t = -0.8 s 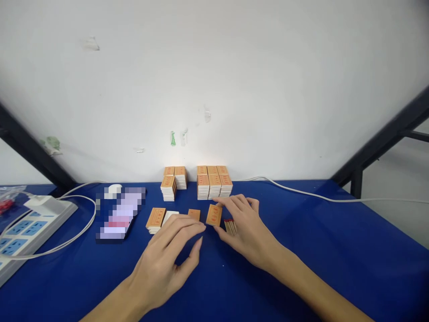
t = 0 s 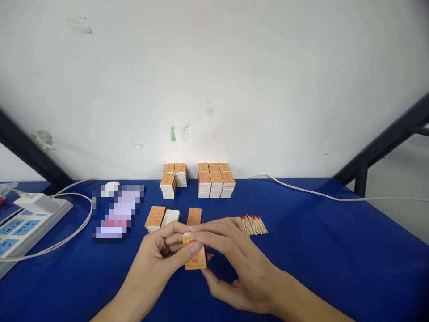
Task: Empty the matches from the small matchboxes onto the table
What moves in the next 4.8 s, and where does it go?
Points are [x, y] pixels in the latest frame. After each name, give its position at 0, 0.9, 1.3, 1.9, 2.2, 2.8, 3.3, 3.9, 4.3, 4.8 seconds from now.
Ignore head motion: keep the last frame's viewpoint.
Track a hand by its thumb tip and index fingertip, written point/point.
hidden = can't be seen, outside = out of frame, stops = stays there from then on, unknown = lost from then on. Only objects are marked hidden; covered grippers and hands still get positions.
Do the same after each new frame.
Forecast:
orange matchbox sleeve: [195, 253] [197, 258] [199, 260] [203, 268] [200, 267] [203, 262] [202, 264] [199, 266] [192, 291] [188, 291]
white matchbox tray: [188, 235] [196, 237] [198, 238] [204, 244] [205, 247] [205, 241] [207, 241] [209, 237] [204, 252] [212, 247]
bunch of red-tipped matches: hidden hidden hidden hidden hidden [204, 241] [207, 241] [209, 238] [204, 252] [212, 247]
left hand: [205, 243]/[203, 239] [207, 245]/[208, 242] [208, 245]/[211, 242] [205, 251]/[215, 239] [213, 258]/[221, 247] [210, 244]/[225, 252] [211, 246]/[224, 249] [208, 245]/[218, 255] [208, 247]/[208, 264] [206, 244]/[210, 263]
right hand: [213, 262]/[195, 238] [213, 273]/[197, 227] [214, 253]/[196, 229] [210, 238]/[196, 244] [202, 245]/[200, 250] [202, 236]/[202, 249] [205, 228]/[205, 241] [209, 221]/[205, 229] [202, 232]/[197, 244] [206, 226]/[205, 240]

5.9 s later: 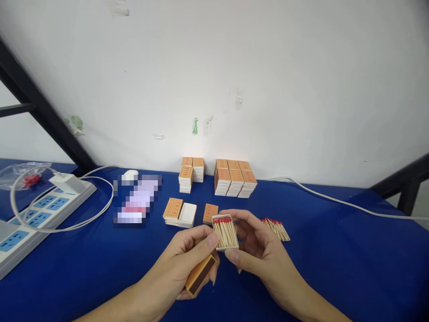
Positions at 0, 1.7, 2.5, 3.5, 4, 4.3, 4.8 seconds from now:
orange matchbox sleeve: [200, 275] [218, 276] [221, 283] [220, 285] [218, 279] [224, 267] [176, 201]
white matchbox tray: [225, 233] [299, 230] [287, 230] [294, 229] [306, 223] [309, 219] [213, 209]
bunch of red-tipped matches: [226, 233] [292, 231] [275, 231] [286, 231] stops
left hand: [219, 227]/[218, 254] outside/[238, 274] outside/[239, 280] outside/[238, 285] outside/[237, 277] [246, 311]/[244, 250] [187, 215]/[192, 190]
right hand: [223, 249]/[222, 215] [297, 238]/[288, 216] [288, 236]/[280, 218] [296, 237]/[288, 216] [309, 229]/[299, 210] [312, 219]/[292, 202] [204, 219]/[213, 204]

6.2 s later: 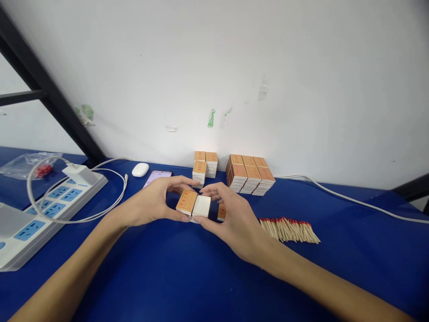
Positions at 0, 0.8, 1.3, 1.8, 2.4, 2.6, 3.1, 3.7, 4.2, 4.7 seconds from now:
orange matchbox sleeve: [221, 212] [221, 212] [233, 222] [249, 255] [249, 256] [251, 261] [252, 268] [258, 270] [251, 274] [248, 284]
white matchbox tray: hidden hidden hidden hidden [247, 236] [245, 236] [247, 243] [258, 244] [255, 251] [262, 241]
left hand: [194, 221]/[202, 187] [197, 220]/[200, 174] [209, 216]/[195, 232] [258, 257]/[249, 229] [265, 263]/[258, 245] [265, 261]/[257, 247] [265, 260]/[250, 242] [254, 249]/[261, 228] [267, 268]/[265, 244] [264, 274]/[252, 242]
right hand: [198, 217]/[201, 196] [212, 210]/[213, 189] [235, 232]/[229, 208] [261, 268]/[258, 238] [260, 268]/[251, 234] [264, 275]/[255, 237] [263, 274]/[257, 243] [264, 240]/[253, 242] [255, 247]/[249, 251] [266, 224]/[260, 224]

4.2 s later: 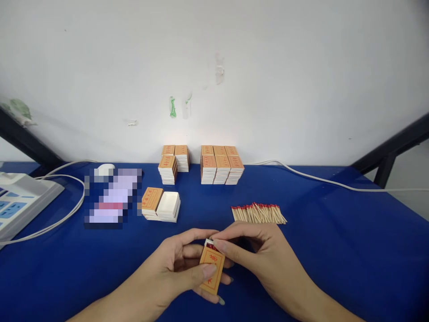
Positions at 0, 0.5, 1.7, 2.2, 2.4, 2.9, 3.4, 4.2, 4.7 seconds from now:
orange matchbox sleeve: [210, 270] [211, 279] [180, 254] [177, 253] [178, 256] [179, 258] [181, 258] stops
white matchbox tray: [214, 245] [225, 234] [214, 241] [214, 239] [216, 243] [264, 207] [305, 209] [295, 214] [288, 212]
bunch of red-tipped matches: [213, 248] [225, 234] [214, 241] [214, 240] [215, 244] [265, 207] [306, 208] [294, 214] [283, 214]
left hand: [223, 261]/[228, 235] [221, 268]/[220, 235] [215, 260]/[208, 226] [212, 261]/[205, 222] [214, 260]/[207, 226] [216, 259]/[205, 220] [210, 251]/[204, 229] [209, 250]/[205, 230] [208, 255]/[205, 231]
right hand: [212, 242]/[210, 246] [227, 216]/[224, 216] [215, 254]/[212, 216] [216, 268]/[214, 213] [215, 277]/[214, 218] [265, 225]/[257, 190] [309, 219]/[298, 194] [299, 224]/[289, 202] [288, 223]/[281, 200]

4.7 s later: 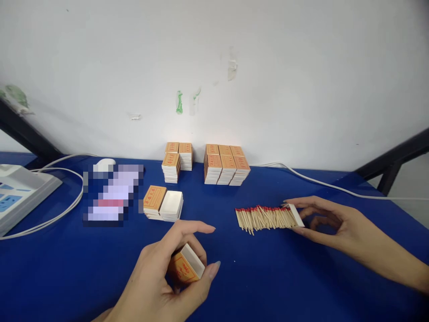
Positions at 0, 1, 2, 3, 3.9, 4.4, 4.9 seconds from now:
white matchbox tray: [294, 216] [279, 218] [277, 218] [290, 217] [298, 212] stops
bunch of red-tipped matches: [288, 217] [271, 219] [266, 219] [277, 221] stops
left hand: [214, 259]/[212, 234] [213, 261]/[214, 236] [214, 261]/[217, 237] [215, 264]/[218, 238] [212, 263]/[216, 238] [216, 264]/[219, 239] [213, 273]/[218, 239]
right hand: [294, 227]/[286, 203] [282, 228]/[272, 204] [277, 226]/[267, 205] [292, 229]/[282, 203] [301, 215]/[291, 201] [299, 216]/[287, 200] [298, 215]/[290, 197]

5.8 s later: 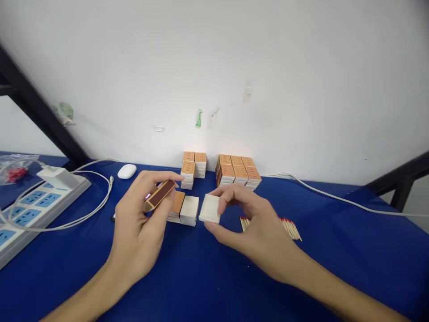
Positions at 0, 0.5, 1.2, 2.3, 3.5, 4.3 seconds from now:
orange matchbox sleeve: [160, 195] [174, 191] hidden [177, 197] [176, 199] [170, 201]
white matchbox tray: [210, 208] [192, 206] [192, 206] [189, 207] [190, 207] [187, 206]
left hand: [173, 188]/[183, 180] [183, 188]/[187, 184] [186, 196]/[196, 193] [166, 178]/[182, 183] [164, 179]/[182, 189] [140, 173]/[164, 177]
right hand: [211, 223]/[221, 218] [192, 217]/[194, 196] [188, 218]/[191, 196] [188, 218]/[189, 199] [187, 220]/[187, 199] [203, 169]/[203, 158]

